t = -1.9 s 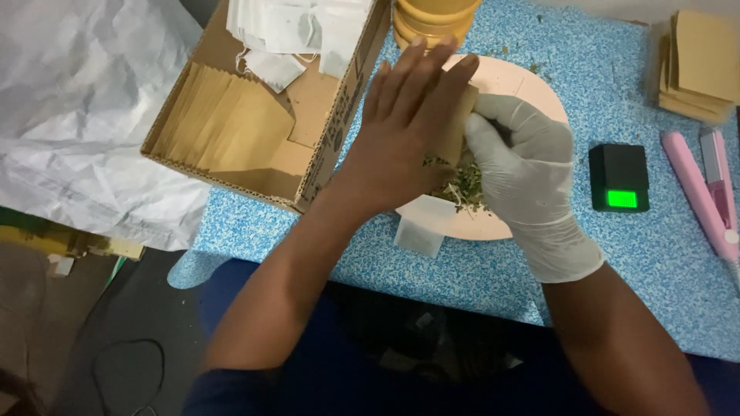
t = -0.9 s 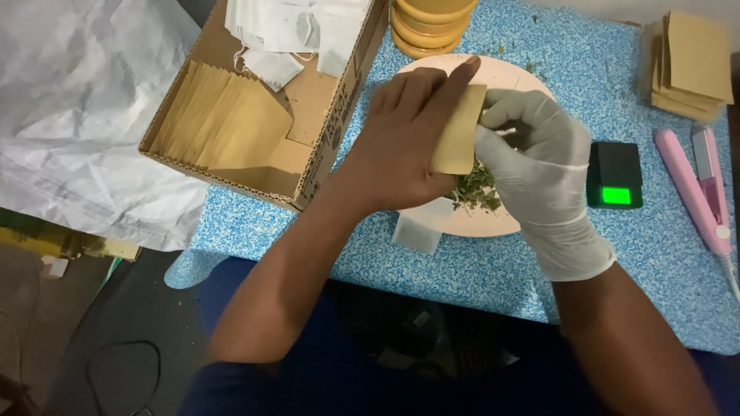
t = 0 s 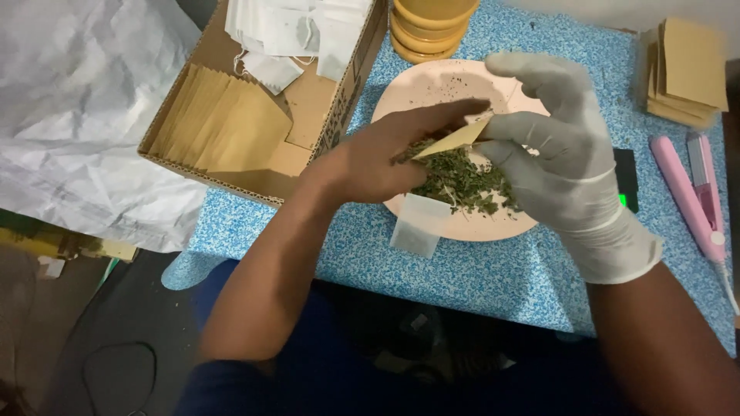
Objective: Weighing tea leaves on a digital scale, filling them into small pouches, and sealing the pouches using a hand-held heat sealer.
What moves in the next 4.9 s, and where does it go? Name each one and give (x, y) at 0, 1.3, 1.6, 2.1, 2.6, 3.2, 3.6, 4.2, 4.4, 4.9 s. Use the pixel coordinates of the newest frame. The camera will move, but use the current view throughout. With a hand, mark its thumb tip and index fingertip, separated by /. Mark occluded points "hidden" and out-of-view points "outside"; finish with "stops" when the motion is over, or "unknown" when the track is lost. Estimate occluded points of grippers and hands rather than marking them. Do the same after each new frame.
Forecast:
brown paper pouch: (451, 141) (455, 168) (455, 166) (448, 146) (432, 128) (431, 131) (437, 132) (449, 133) stops
white filled tea bag: (420, 225) (420, 225) (420, 225) (420, 225) (420, 225) (420, 225) (497, 175) (523, 123) (520, 118) (500, 127)
left hand: (423, 165)/(489, 104) (460, 193)/(494, 140) (459, 202)/(492, 143) (450, 175)/(481, 110) (429, 151)/(454, 83) (437, 153)/(453, 82) (430, 153)/(445, 85) (435, 145)/(447, 85) (431, 157)/(450, 91) (433, 164)/(448, 87)
right hand: (480, 133)/(481, 133) (480, 192)/(470, 170) (492, 147)/(501, 176) (475, 153)/(478, 134) (474, 176)/(471, 154) (440, 211)/(430, 186) (525, 172)/(524, 169) (552, 129)/(563, 118) (542, 124)/(552, 116) (505, 140)/(516, 120)

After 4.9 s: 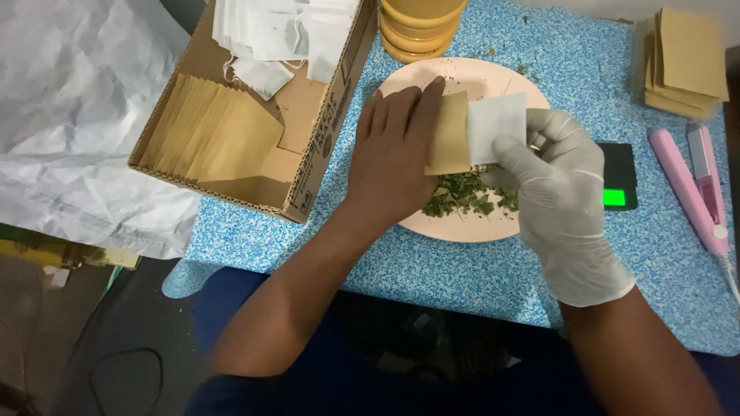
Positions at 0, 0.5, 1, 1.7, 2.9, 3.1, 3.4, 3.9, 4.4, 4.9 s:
brown paper pouch: (446, 135) (453, 139) (453, 141) (458, 144) (446, 173) (447, 178) (453, 180) (456, 176) (477, 146) (466, 153)
white filled tea bag: (493, 127) (486, 134) (494, 134) (495, 136) (487, 190) (488, 194) (488, 204) (484, 198) hidden hidden
left hand: (427, 165)/(438, 88) (432, 174)/(445, 92) (424, 163)/(446, 91) (435, 169)/(454, 95) (448, 200)/(485, 136) (441, 198)/(487, 141) (440, 203)/(492, 142) (432, 183)/(497, 143) (407, 137)/(442, 109) (413, 113)/(426, 68)
right hand: (497, 140)/(508, 120) (486, 143)/(498, 131) (492, 141)/(502, 132) (483, 151)/(488, 140) (479, 187)/(479, 178) (481, 176)/(482, 184) (478, 178)/(480, 195) (476, 182)/(483, 187) (519, 148)/(514, 175) (485, 176)/(488, 171)

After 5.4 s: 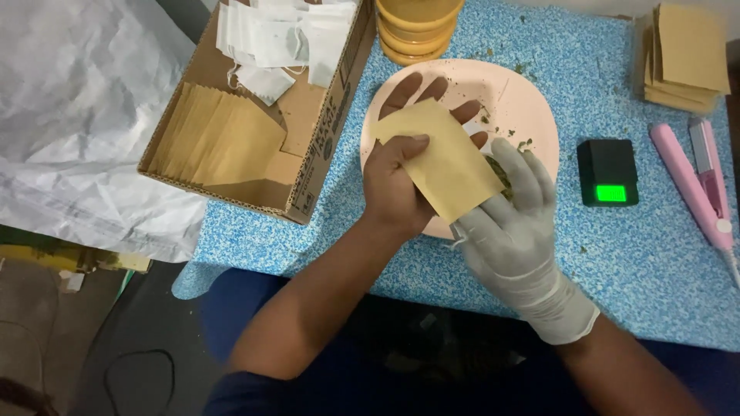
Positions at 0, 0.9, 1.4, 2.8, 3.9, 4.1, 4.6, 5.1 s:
brown paper pouch: (439, 158) (486, 128) (479, 117) (461, 110) stops
left hand: (425, 140)/(421, 80) (468, 89)/(474, 51) (462, 90)/(467, 51) (435, 85)/(445, 55) (447, 67)/(466, 55) (448, 60)/(464, 46) (448, 60)/(470, 51) (443, 59)/(465, 53)
right hand: (463, 203)/(461, 208) (502, 175)/(485, 144) (527, 158)/(501, 153) (489, 150)/(485, 160) (469, 138)/(453, 111) (469, 144)/(459, 115) (476, 133)/(457, 106) (479, 138)/(457, 109)

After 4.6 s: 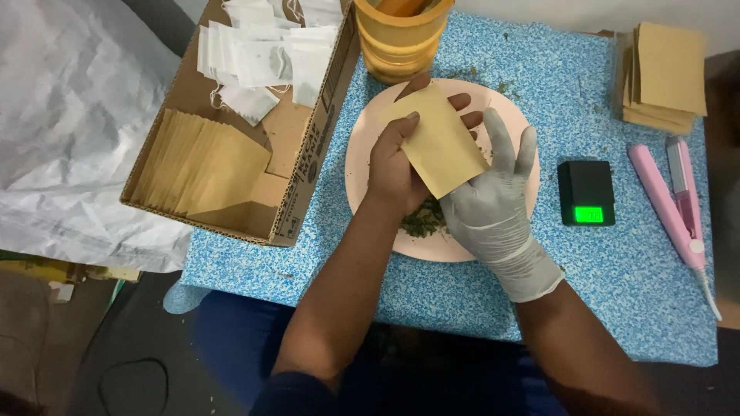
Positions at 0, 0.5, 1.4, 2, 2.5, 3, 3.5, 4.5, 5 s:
brown paper pouch: (436, 140) (434, 141) (429, 143) (425, 138) (413, 131) (430, 128) (436, 136) (432, 132) (433, 130)
left hand: (419, 98)/(441, 87) (414, 96)/(437, 87) (399, 108)/(417, 82) (388, 106)/(407, 80) (365, 101)/(387, 77) (378, 97)/(399, 70) (384, 102)/(420, 85) (381, 102)/(412, 83) (384, 97)/(410, 83)
right hand: (450, 163)/(431, 138) (453, 169)/(430, 141) (454, 171)/(425, 146) (448, 172)/(444, 180) (454, 190)/(459, 169) (463, 165)/(458, 146) (461, 167)/(461, 157) (465, 158)/(476, 127) (480, 145)/(478, 83)

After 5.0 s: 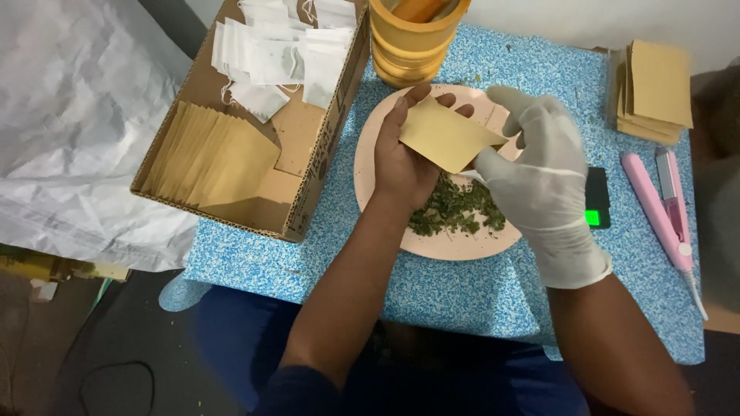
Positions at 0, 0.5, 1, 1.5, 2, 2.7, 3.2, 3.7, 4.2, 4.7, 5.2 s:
brown paper pouch: (449, 134) (445, 132) (447, 134) (459, 127) (535, 125) (500, 173) (500, 173) (515, 189) (521, 196) (525, 205) (527, 208)
pink hand-held heat sealer: (660, 207) (660, 207) (660, 207) (660, 207) (660, 207) (660, 207) (660, 207) (672, 207) (695, 206) (575, 207) (556, 194)
left hand: (403, 100)/(428, 88) (399, 98)/(424, 87) (400, 102)/(424, 88) (416, 111)/(421, 83) (464, 129)/(453, 106) (502, 151)/(493, 146) (498, 147)/(490, 151) (516, 167)/(495, 178) (524, 175)/(505, 184) (528, 184)/(512, 191) (528, 186)/(522, 188)
right hand: (496, 149)/(496, 90) (501, 134)/(504, 96) (491, 163)/(482, 152) (487, 175)/(536, 121) (569, 127)/(645, 57) (518, 164)/(564, 120) (543, 165)/(587, 128) (668, 217)/(685, 215) (690, 229)/(727, 202) (575, 232)/(588, 189) (562, 219)/(579, 179)

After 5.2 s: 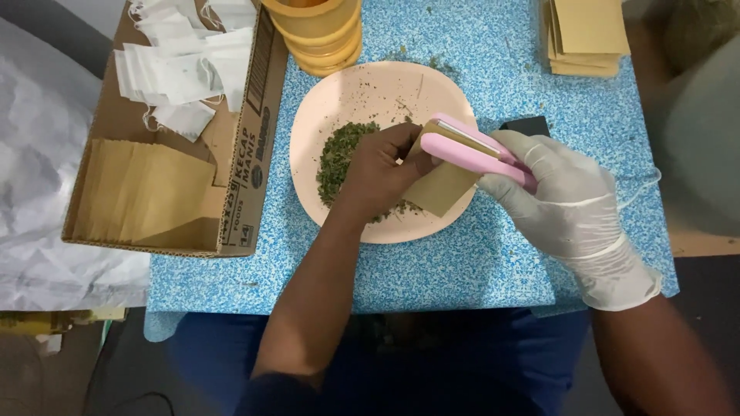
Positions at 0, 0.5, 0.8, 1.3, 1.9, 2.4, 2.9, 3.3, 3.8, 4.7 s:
brown paper pouch: (445, 173) (444, 173) (443, 172) (441, 167) (420, 147) (430, 146) stops
pink hand-held heat sealer: (481, 153) (480, 149) (478, 150) (476, 147) (473, 138) stops
left hand: (439, 151)/(439, 154) (439, 152)/(445, 142) (439, 153)/(444, 141) (435, 151)/(439, 141) (384, 117)/(389, 112) (402, 148)/(404, 133) stops
right hand: (481, 178)/(494, 133) (480, 175)/(494, 135) (479, 174)/(492, 138) (474, 165)/(483, 142) (466, 152)/(476, 132) stops

